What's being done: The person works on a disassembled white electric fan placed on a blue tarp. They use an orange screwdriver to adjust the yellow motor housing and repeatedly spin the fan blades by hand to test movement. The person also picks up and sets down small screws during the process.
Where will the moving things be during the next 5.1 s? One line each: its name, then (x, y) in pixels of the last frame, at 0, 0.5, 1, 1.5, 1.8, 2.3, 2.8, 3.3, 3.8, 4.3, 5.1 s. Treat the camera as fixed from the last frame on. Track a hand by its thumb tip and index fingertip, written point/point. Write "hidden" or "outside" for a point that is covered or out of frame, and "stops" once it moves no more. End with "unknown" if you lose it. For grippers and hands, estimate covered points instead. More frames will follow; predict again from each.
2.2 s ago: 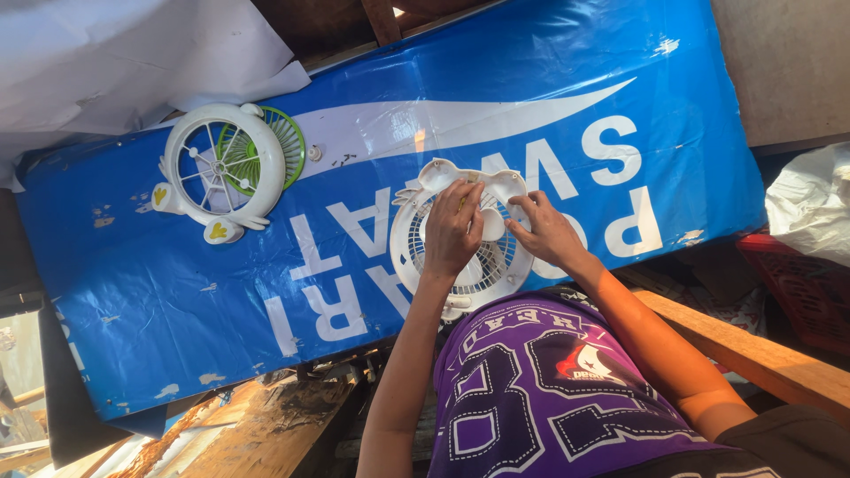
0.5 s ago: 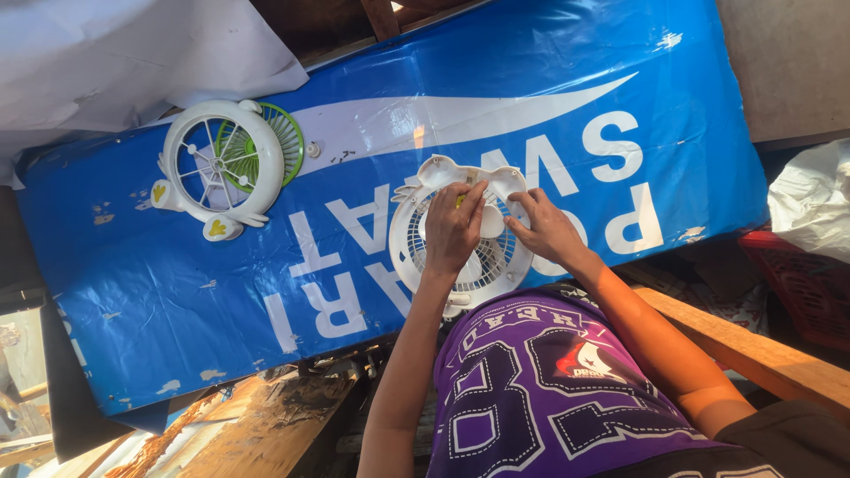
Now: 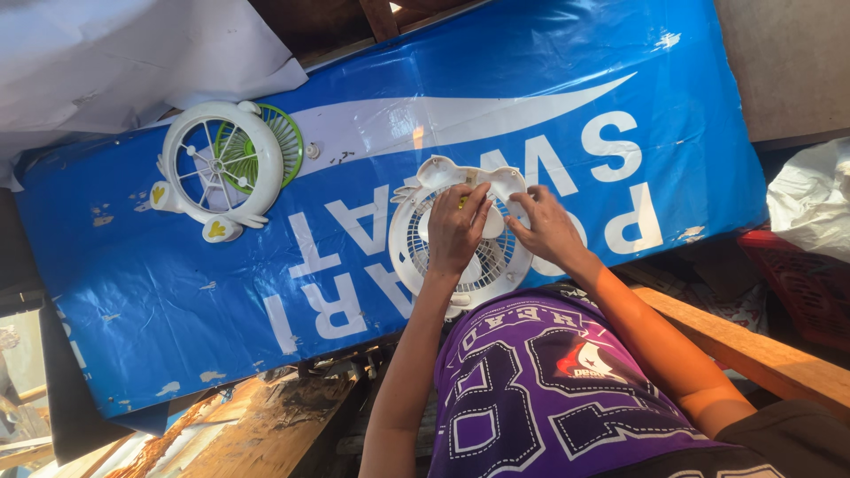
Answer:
white fan housing with blades and yellow motor: (461, 239) (448, 237) (445, 234) (444, 240) stops
orange screwdriver: hidden hidden (454, 199) (456, 204) (456, 204) (448, 203) (454, 204) (453, 206) (455, 206) (455, 204) (477, 200)
left hand: (491, 203)/(486, 183) (475, 228)/(456, 191) (469, 247)/(450, 212) (467, 253)/(448, 215) stops
right hand: (504, 216)/(514, 189) (466, 197)/(471, 190) (456, 193)/(466, 186) (456, 196)/(466, 191) (459, 191)/(469, 194) (448, 202)/(457, 186) (457, 194)/(468, 193) (453, 196)/(464, 185) (454, 200)/(466, 184) (457, 198)/(464, 188) (477, 207)/(483, 193)

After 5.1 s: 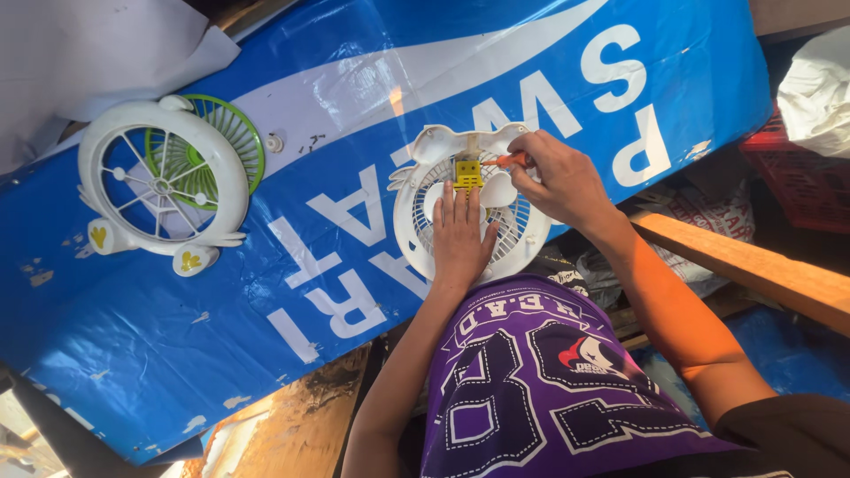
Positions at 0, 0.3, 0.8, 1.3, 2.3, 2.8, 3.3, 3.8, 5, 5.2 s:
orange screwdriver: (511, 161) (499, 165) hidden hidden (485, 170) stops
right hand: (513, 168)/(516, 151) (501, 174)/(502, 158) (487, 189)/(486, 171) (482, 170)/(492, 166) (490, 167)/(500, 157) (490, 169)/(496, 155) (490, 169)/(496, 151) (493, 173)/(499, 162) (488, 170)/(499, 159) (488, 166)/(497, 155)

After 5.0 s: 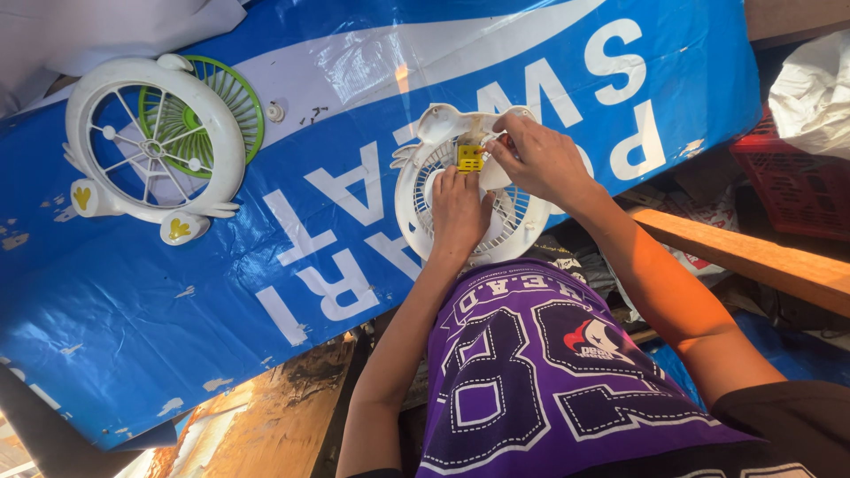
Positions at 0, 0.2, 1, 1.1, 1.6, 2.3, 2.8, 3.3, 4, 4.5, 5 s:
white fan housing with blades and yellow motor: (473, 191) (473, 190) (473, 191) (473, 191) (473, 191) (472, 191) (473, 191) (474, 188) (472, 196) (463, 210) (425, 214)
orange screwdriver: (491, 146) (489, 146) (494, 143) (491, 143) (487, 147) (492, 148) (502, 141) (534, 103) (521, 107) stops
left hand: (493, 198)/(473, 177) (496, 195)/(475, 176) (497, 199)/(475, 180) (497, 199)/(475, 180) (494, 201)/(479, 180) (493, 200)/(476, 176) (493, 199)/(477, 172) (493, 199)/(476, 176) (470, 197)/(445, 170) (417, 175)/(430, 164) (400, 193)/(423, 180)
right hand: (491, 145)/(501, 136) (491, 140)/(500, 131) (494, 143)/(496, 124) (496, 138)/(501, 132) (491, 140)/(498, 131) (493, 142)/(497, 129) (496, 139)/(498, 123) (560, 104)/(547, 92) (536, 129)/(530, 123) (485, 204)/(490, 179) (392, 251)/(375, 213)

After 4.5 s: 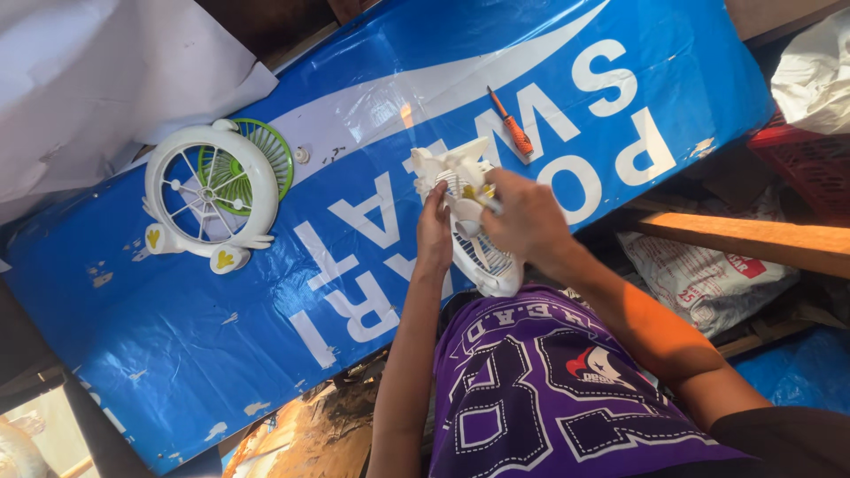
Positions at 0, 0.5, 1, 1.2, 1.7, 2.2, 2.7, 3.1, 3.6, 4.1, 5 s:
white fan housing with blades and yellow motor: (471, 219) (435, 224) (448, 231) (443, 232) (435, 228) (460, 209) (470, 210) (452, 206) stops
left hand: (431, 191)/(444, 181) (415, 208)/(437, 195) (422, 208)/(439, 194) (419, 210)/(432, 194) (416, 209)/(421, 186) (431, 196)/(440, 178) (440, 212)/(451, 192) (506, 228)/(514, 181) (490, 229)/(489, 187) (395, 226)/(376, 199) (384, 226)/(375, 203)
right hand: (485, 210)/(488, 187) (395, 255)/(381, 223) (429, 207)/(439, 170) (436, 197)/(435, 176) (465, 183)/(448, 181) (499, 174)/(488, 180) (569, 182)/(558, 182) (524, 172)/(485, 182) (484, 189)/(440, 201) (534, 107)/(445, 131) (394, 138)/(380, 137)

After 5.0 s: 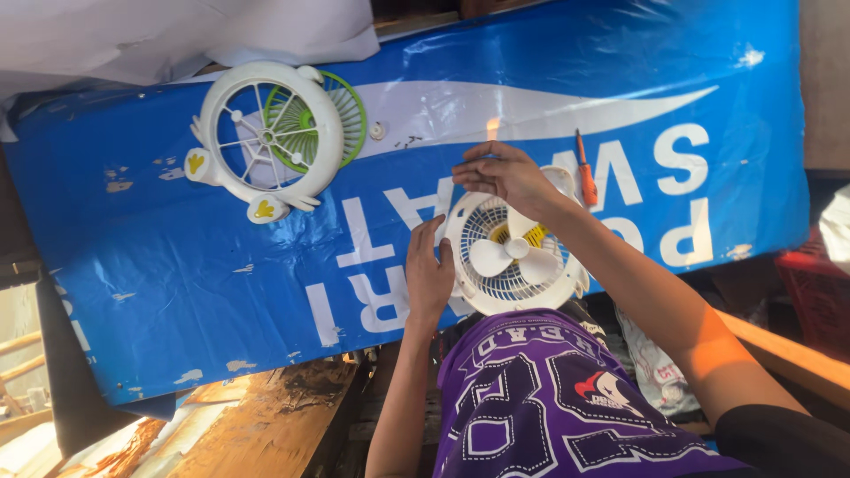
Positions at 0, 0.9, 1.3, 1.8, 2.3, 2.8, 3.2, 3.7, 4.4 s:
left hand: (443, 241)/(442, 216) (432, 238)/(429, 219) (435, 236)/(432, 217) (450, 257)/(444, 247) (448, 213)/(443, 197) (485, 169)/(485, 153) (490, 217)/(477, 187) (508, 234)/(517, 211) (466, 238)/(445, 209)
right hand: (481, 163)/(467, 157) (427, 126)/(427, 128) (437, 131)/(427, 127) (575, 177)/(575, 162) (575, 254)/(571, 248) (555, 280)/(555, 275) (554, 278)/(553, 272) (551, 279)/(552, 269) (562, 263)/(564, 253)

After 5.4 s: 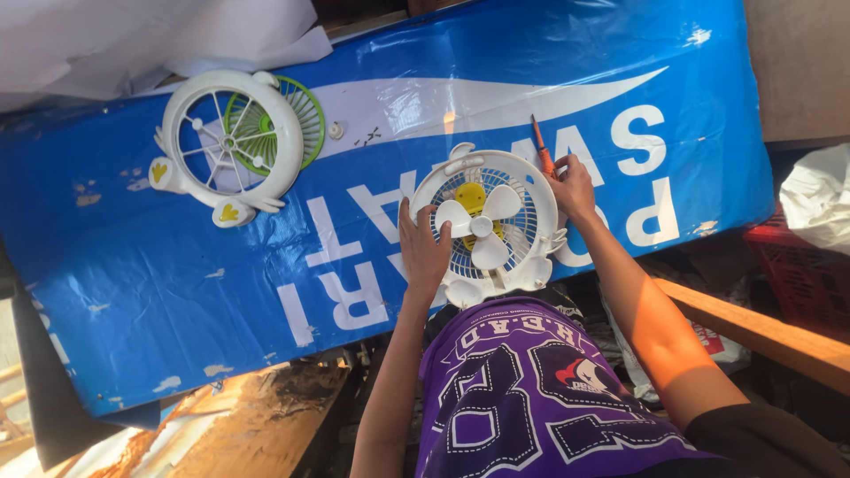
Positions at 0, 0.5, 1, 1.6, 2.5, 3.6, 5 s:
white fan housing with blades and yellow motor: (483, 226) (483, 226) (486, 228) (487, 215) (498, 217) (486, 214) (483, 213)
orange screwdriver: (545, 154) (534, 167) (530, 178) (573, 218) (615, 243) (581, 216) (575, 209)
left hand: (448, 226)/(432, 209) (446, 224)/(432, 208) (448, 224)/(436, 209) (496, 234)/(494, 199) (511, 229)/(488, 201) (464, 254)/(457, 229) (422, 240)/(409, 212)
right hand: (542, 176)/(560, 168) (552, 179)/(550, 164) (545, 190)/(545, 177) (584, 225)/(587, 211) (600, 269)/(596, 258) (556, 227)/(563, 225) (560, 217)/(560, 213)

